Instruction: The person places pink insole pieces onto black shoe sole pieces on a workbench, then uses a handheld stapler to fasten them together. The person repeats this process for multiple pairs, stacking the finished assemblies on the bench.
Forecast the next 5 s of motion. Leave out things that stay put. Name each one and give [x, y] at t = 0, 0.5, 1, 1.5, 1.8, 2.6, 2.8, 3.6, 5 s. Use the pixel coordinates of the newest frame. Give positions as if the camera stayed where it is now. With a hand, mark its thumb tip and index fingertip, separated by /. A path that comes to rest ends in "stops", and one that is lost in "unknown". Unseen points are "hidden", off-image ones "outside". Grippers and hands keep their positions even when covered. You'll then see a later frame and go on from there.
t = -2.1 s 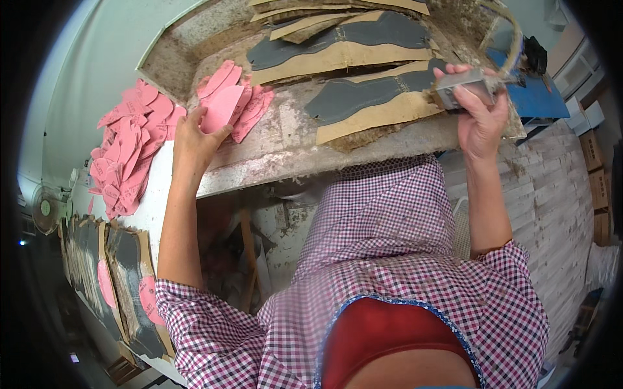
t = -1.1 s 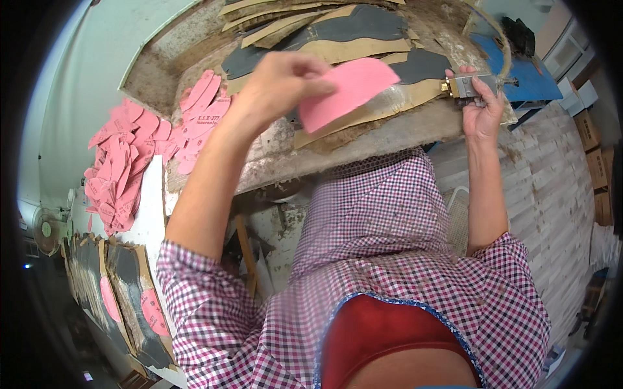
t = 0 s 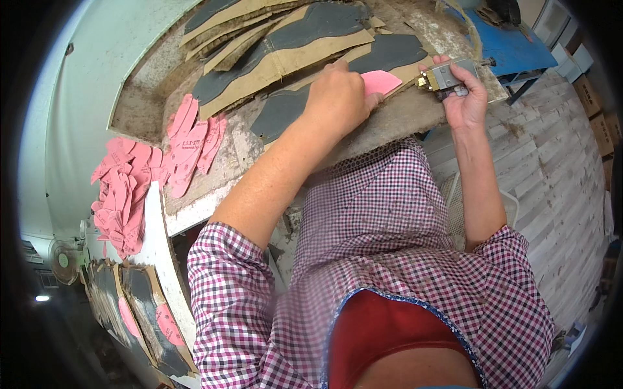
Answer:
metal glue spray gun: [450, 76] [448, 50] [382, 67] [458, 50] [432, 34] [371, 56] [420, 48] [468, 64] [377, 68]
pink half-round insert: [370, 90] [359, 97] [359, 97] [365, 96] [360, 133] [365, 129] [364, 130] [356, 97] hidden
black and tan shoe upper: [346, 88] [346, 88] [343, 88] [348, 87] [346, 119] [351, 117] [350, 115] [335, 89] [335, 111]
pink half-round insert: hidden [275, 75] [264, 149] [259, 148] [254, 196] [276, 209] [273, 209] [257, 191] [283, 186]
left hand: [371, 94]/[356, 90] [262, 62]/[272, 67] [273, 114]/[262, 118] [287, 116]/[286, 114] [280, 157]/[281, 142] [286, 159]/[281, 141] [286, 159]/[282, 139] [263, 126]/[257, 102] [303, 162]/[303, 149]
right hand: [455, 65]/[443, 56] [431, 48]/[450, 32] [364, 72]/[384, 46] [448, 43]/[462, 27] [415, 31]/[432, 12] [351, 62]/[372, 33] [398, 48]/[420, 29] [469, 59]/[490, 40] [364, 68]/[382, 40]

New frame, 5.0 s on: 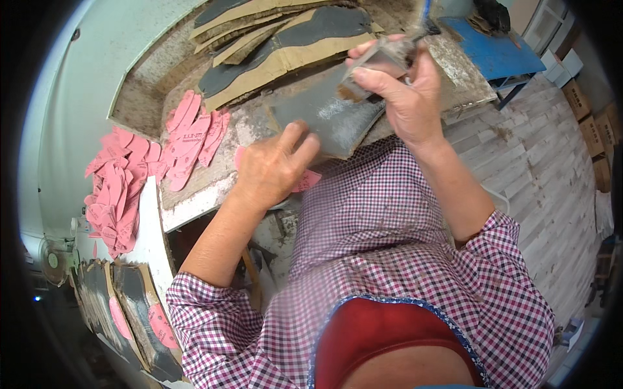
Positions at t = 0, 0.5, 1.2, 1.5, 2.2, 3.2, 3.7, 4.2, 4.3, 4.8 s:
metal glue spray gun: [380, 66] [447, 45] [455, 77] [457, 75] [447, 83] [445, 80] [497, 95] [445, 85] [427, 82] [400, 91]
pink half-round insert: hidden hidden [104, 284] [124, 322] stops
black and tan shoe upper: [336, 109] [347, 104] [97, 285] [117, 320] stops
pink half-round insert: [287, 175] [269, 186] [138, 345] [140, 344] [185, 185] stops
black and tan shoe upper: hidden hidden hidden hidden outside outside [354, 87] stops
stack of black and tan shoe uppers: [273, 12] [273, 12] [273, 12] [273, 12] [273, 12] outside [357, 102] [348, 116] stops
left hand: [304, 156]/[306, 142] [288, 156]/[294, 133] [122, 339]/[123, 337] [121, 347]/[113, 353] [196, 127]/[187, 114] outside [343, 127]/[348, 83] [232, 124]/[227, 101] [193, 155]/[189, 132] [192, 197]/[186, 171]
right hand: [367, 66]/[384, 41] [438, 41]/[446, 31] [467, 60]/[453, 52] [468, 62]/[456, 53] [452, 74]/[451, 65] [450, 74]/[450, 64] [502, 87]/[510, 78] [437, 91]/[464, 54] [416, 90]/[443, 57] [387, 92]/[418, 59]

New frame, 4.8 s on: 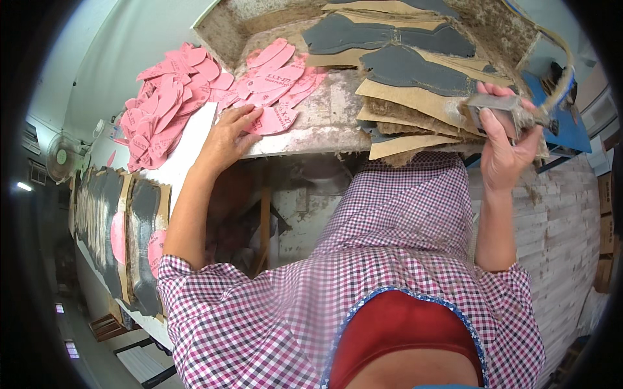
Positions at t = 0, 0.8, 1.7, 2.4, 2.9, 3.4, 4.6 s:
metal glue spray gun: [496, 115] [543, 145] [537, 155] [507, 117] [528, 137] [546, 99] [487, 84]
pink half-round insert: [270, 119] [479, 101] [477, 118] [472, 109] [472, 109] [477, 114] [471, 112]
black and tan shoe upper: [443, 88] [443, 88] [443, 88] [443, 88] [454, 95] [455, 99] [449, 96]
pink half-round insert: hidden hidden hidden [332, 73] [360, 85] [358, 90] [358, 102]
left hand: [253, 137]/[259, 109] [459, 95]/[455, 83] [444, 117]/[456, 98] [354, 42]/[352, 48] [388, 63]/[373, 57] [390, 73]/[386, 67] [392, 82]/[391, 67]
right hand: [487, 112]/[516, 97] [548, 144]/[559, 134] [540, 152]/[552, 145] [496, 115]/[524, 106] [518, 132]/[542, 125] [532, 90]/[554, 92] [473, 85]/[511, 72]

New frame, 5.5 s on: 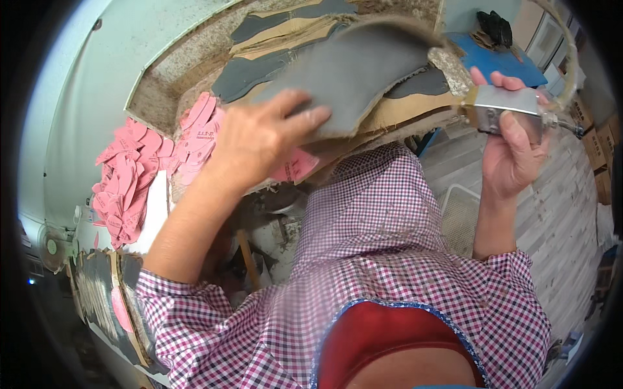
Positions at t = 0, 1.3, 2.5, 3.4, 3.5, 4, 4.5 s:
metal glue spray gun: [506, 111] [408, 13] [434, 80] [451, 96] [436, 105] [464, 100] [478, 112]
black and tan shoe upper: [350, 78] [347, 90] [119, 312] stops
pink half-round insert: [294, 165] [246, 165] [155, 360] [315, 253] [308, 254] [318, 167] [379, 113]
left hand: [286, 126]/[322, 108] [311, 167]/[323, 153] [135, 356]/[136, 362] [318, 249]/[319, 261] [306, 255]/[305, 258] [294, 170]/[291, 166] [370, 106]/[362, 102]
right hand: [507, 116]/[535, 88] [392, 14]/outside [444, 70]/[429, 60] [441, 100]/[467, 74] [427, 115]/[451, 85] [461, 99]/[484, 75] [480, 109]/[497, 92]

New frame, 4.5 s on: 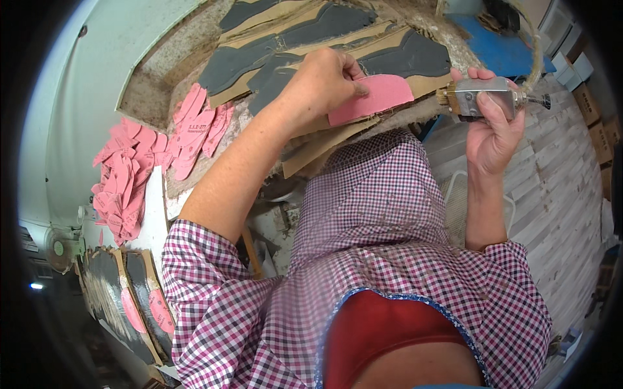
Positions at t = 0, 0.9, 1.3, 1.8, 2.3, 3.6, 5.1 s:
metal glue spray gun: [482, 98] [471, 93] [410, 91] [456, 87] [461, 36] [369, 78] [465, 61]
pink half-round insert: [371, 99] [369, 94] [360, 101] [360, 101] [371, 101] [357, 111] hidden
black and tan shoe upper: [358, 80] [358, 80] [358, 80] [356, 86] [360, 88] [348, 91] [347, 82]
left hand: [363, 91]/[354, 87] [368, 116]/[384, 93] [275, 99]/[256, 85] [282, 90]/[269, 80] [290, 104]/[291, 88] [289, 111]/[288, 88] [293, 134]/[303, 125]
right hand: [484, 95]/[503, 77] [464, 90]/[490, 74] [396, 97]/[428, 69] [442, 86]/[472, 68] [440, 31]/[473, 21] [355, 86]/[394, 48] [455, 56]/[478, 43]

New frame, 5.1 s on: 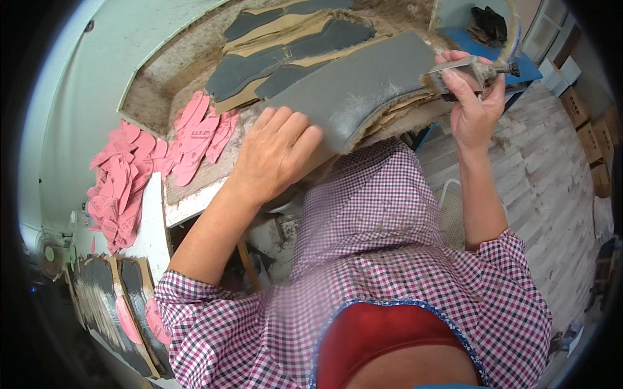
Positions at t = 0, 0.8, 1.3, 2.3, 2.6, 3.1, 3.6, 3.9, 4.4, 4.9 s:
metal glue spray gun: [459, 77] [449, 44] [434, 63] [444, 68] [428, 75] [434, 84] [430, 90] [430, 95] [436, 102] [436, 103]
pink half-round insert: hidden hidden [330, 63] [142, 318] stops
black and tan shoe upper: [350, 95] [352, 95] [307, 60] [131, 314] stops
left hand: [299, 142]/[310, 135] [301, 152]/[313, 137] [267, 89]/[264, 79] [145, 346]/[131, 352] [164, 238]/[154, 224] [391, 111]/[390, 95] [395, 105]/[395, 94] [391, 108]/[392, 102] [378, 109]/[381, 101] [400, 118]/[403, 106]
right hand: [450, 72]/[471, 60] [436, 35]/[452, 24] [450, 54]/[438, 40] [452, 56]/[433, 46] [445, 65]/[428, 53] [455, 71]/[432, 61] [449, 75]/[428, 64] [449, 81]/[431, 71] [454, 88]/[440, 76] [451, 92]/[431, 79]

